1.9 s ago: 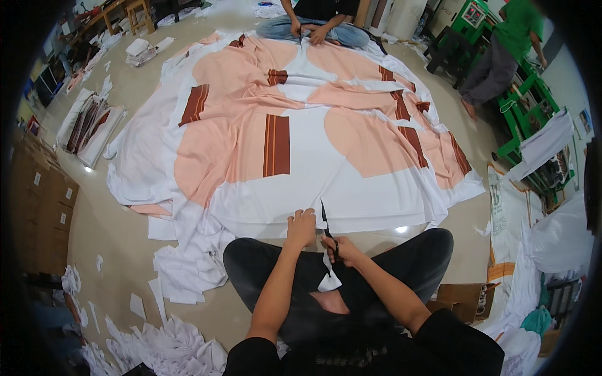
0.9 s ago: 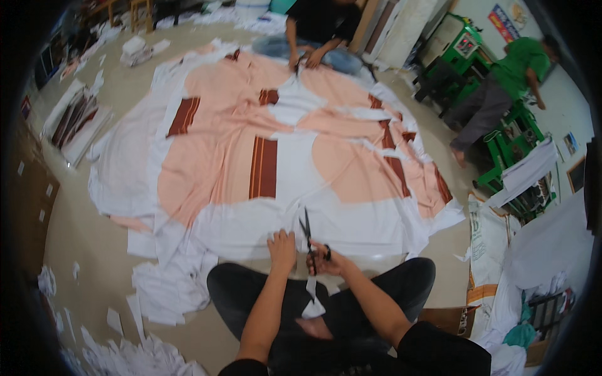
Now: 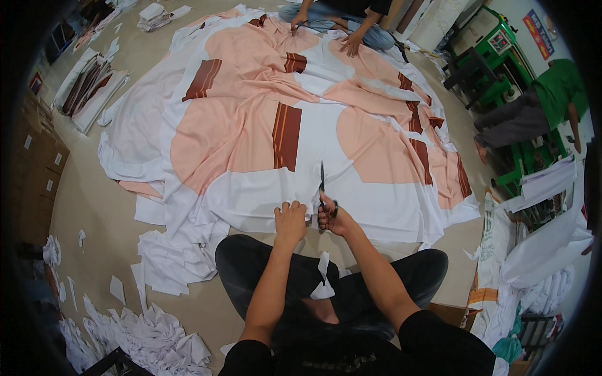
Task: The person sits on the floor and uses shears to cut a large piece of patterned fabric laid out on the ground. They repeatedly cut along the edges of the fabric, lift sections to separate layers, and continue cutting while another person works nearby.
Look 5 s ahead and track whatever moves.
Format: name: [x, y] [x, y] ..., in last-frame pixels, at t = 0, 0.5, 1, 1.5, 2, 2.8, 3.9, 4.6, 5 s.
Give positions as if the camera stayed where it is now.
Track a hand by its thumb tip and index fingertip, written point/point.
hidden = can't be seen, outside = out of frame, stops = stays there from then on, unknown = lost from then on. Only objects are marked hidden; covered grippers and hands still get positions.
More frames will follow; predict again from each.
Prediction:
black shears: [322, 191] [321, 184] [320, 160] [323, 150] [319, 146] [320, 140] [308, 133] [316, 116] [318, 99]
large peach and white patterned fabric: [325, 127] [322, 124] [322, 123] [320, 115] [321, 111] [327, 103] [329, 108] [329, 96] [329, 92]
left hand: [300, 222]/[302, 213] [296, 223]/[295, 218] [292, 225]/[288, 218] [289, 198]/[285, 192] [293, 203]/[284, 198] [283, 216]/[280, 197] [224, 168]/[219, 161] [207, 174]/[203, 165] [206, 178]/[201, 170]
right hand: [321, 196]/[322, 213] [315, 183]/[321, 198] [316, 160]/[320, 176] [318, 145]/[317, 161] [318, 142]/[319, 160] [319, 136]/[311, 154] [312, 126]/[302, 146] [317, 111]/[315, 130] [320, 97]/[322, 115]

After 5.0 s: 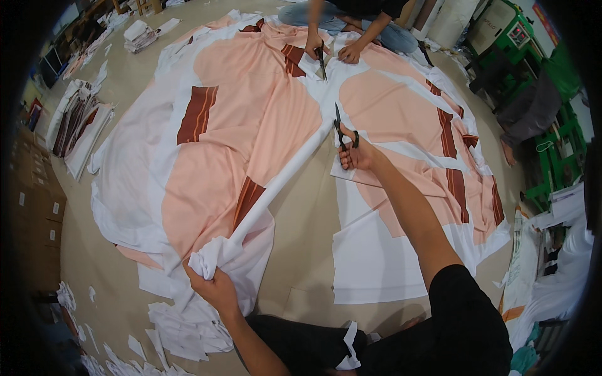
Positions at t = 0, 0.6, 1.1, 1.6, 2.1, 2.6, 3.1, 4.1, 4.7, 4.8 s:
black shears: [340, 130] [337, 125] [333, 118] [334, 118] [430, 253] [465, 309] [459, 313] [465, 316] stops
large peach and white patterned fabric: [357, 132] [355, 128] [405, 156] [405, 156] [405, 156] [405, 156] [407, 155] [312, 153] [349, 72] [352, 77]
peach and white fabric section: hidden hidden [236, 135] [227, 134] [176, 176] [163, 249] outside stops
left hand: [206, 264]/[198, 255] [206, 266]/[200, 258] [200, 270]/[192, 262] [202, 268]/[195, 261] [200, 252]/[192, 247] [117, 215]/[103, 218] [347, 274]/[330, 266] [112, 335]/[111, 322] unknown
right hand: [341, 128]/[345, 150] [331, 121]/[340, 137] [325, 112]/[335, 127] [330, 115]/[335, 130] [424, 260]/[430, 274] [457, 305]/[456, 311] [451, 308]/[453, 310] [441, 233]/[433, 229] [568, 180]/[567, 173] [575, 199]/[574, 188]

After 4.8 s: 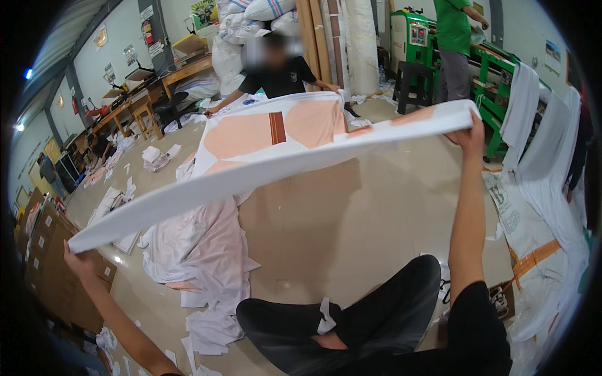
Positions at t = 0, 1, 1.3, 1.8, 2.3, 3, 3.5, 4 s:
black shears: [446, 284] [446, 284] [446, 284] [446, 284] [446, 284] [446, 284] [450, 279] [455, 275]
large peach and white patterned fabric: [277, 158] [314, 189] [316, 203] [320, 208] [324, 220] [326, 225] [312, 213] [323, 208]
left hand: [65, 237]/[71, 234] [191, 297]/[186, 298] [213, 287]/[200, 281] [308, 295]/[291, 270] [303, 295]/[284, 268] [282, 220]/[265, 209] [291, 270]/[283, 245] [302, 294]/[297, 266]
right hand: [470, 112]/[462, 107] [438, 225]/[439, 227] [439, 231]/[446, 229] [432, 258]/[438, 252] [433, 243]/[438, 236] [343, 207]/[351, 193] [377, 241]/[370, 229] [443, 284]/[452, 278]

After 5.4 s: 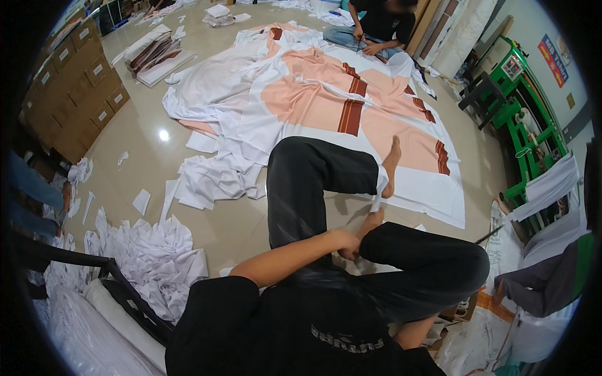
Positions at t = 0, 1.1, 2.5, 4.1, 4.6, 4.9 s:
black shears: [487, 236] [359, 218] [357, 176] [361, 141] [362, 128] [362, 124]
large peach and white patterned fabric: [362, 118] [363, 132] [360, 134] [358, 125] stops
left hand: [348, 259]/[348, 251] [340, 199]/[341, 196] [334, 193]/[339, 193] stops
right hand: [455, 271]/[451, 276] [365, 225]/[355, 244] [352, 187]/[352, 202] [357, 150]/[359, 162] [357, 136]/[360, 149] [358, 132]/[361, 144]

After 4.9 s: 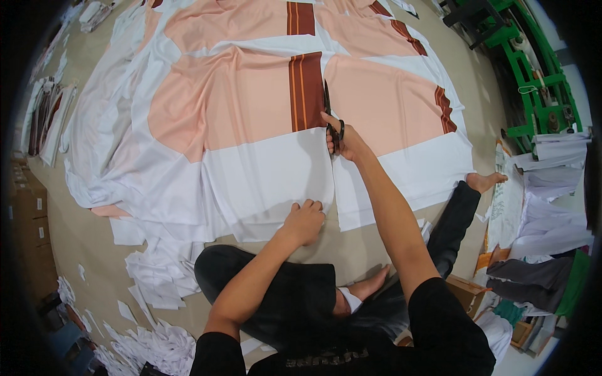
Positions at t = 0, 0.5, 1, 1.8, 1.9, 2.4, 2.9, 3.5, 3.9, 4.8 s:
black shears: [329, 115] [327, 104] [362, 149] [379, 222] [381, 228] [379, 185] [393, 170] [336, 229] [330, 186] [326, 155]
large peach and white patterned fabric: [315, 94] [314, 86] [319, 74] [339, 100] [338, 105] [330, 104] [326, 99] [322, 102] [305, 93] [305, 93]
left hand: [310, 230]/[316, 221] [309, 230]/[316, 222] [296, 185]/[285, 155] [302, 246]/[280, 232] [303, 254]/[280, 243] [287, 164]/[273, 143] [266, 181]/[225, 141] [306, 202]/[297, 145] stops
right hand: [323, 116]/[331, 133] [321, 103]/[327, 119] [349, 166]/[366, 163] [371, 242]/[389, 230] [372, 247]/[389, 236] [372, 205]/[389, 195] [382, 183]/[404, 176] [334, 237]/[339, 249] [329, 192]/[331, 209] [321, 159]/[329, 176]

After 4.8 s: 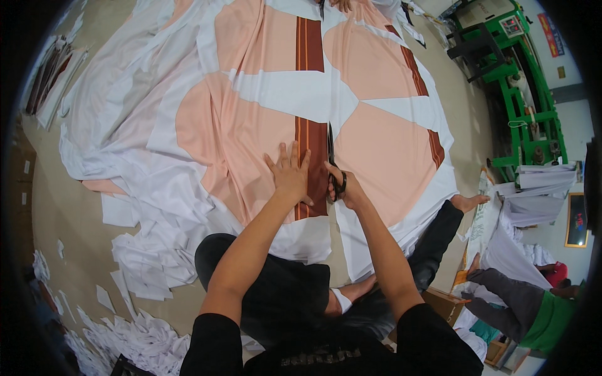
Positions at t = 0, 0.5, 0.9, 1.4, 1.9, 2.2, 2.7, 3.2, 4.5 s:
black shears: [332, 162] [330, 146] [328, 128] [328, 104] [328, 96] [326, 89] [325, 75] [324, 65] [322, 57]
large peach and white patterned fabric: [325, 103] [325, 103] [325, 103] [325, 103] [315, 99] [312, 99] [310, 97] [308, 98] [305, 100]
right hand: [328, 165]/[331, 182] [326, 142]/[329, 162] [324, 122]/[328, 140] [326, 99]/[330, 118] [322, 90]/[328, 107] [320, 83]/[327, 99] [320, 72]/[325, 86] [319, 63]/[324, 76] [316, 54]/[323, 66]

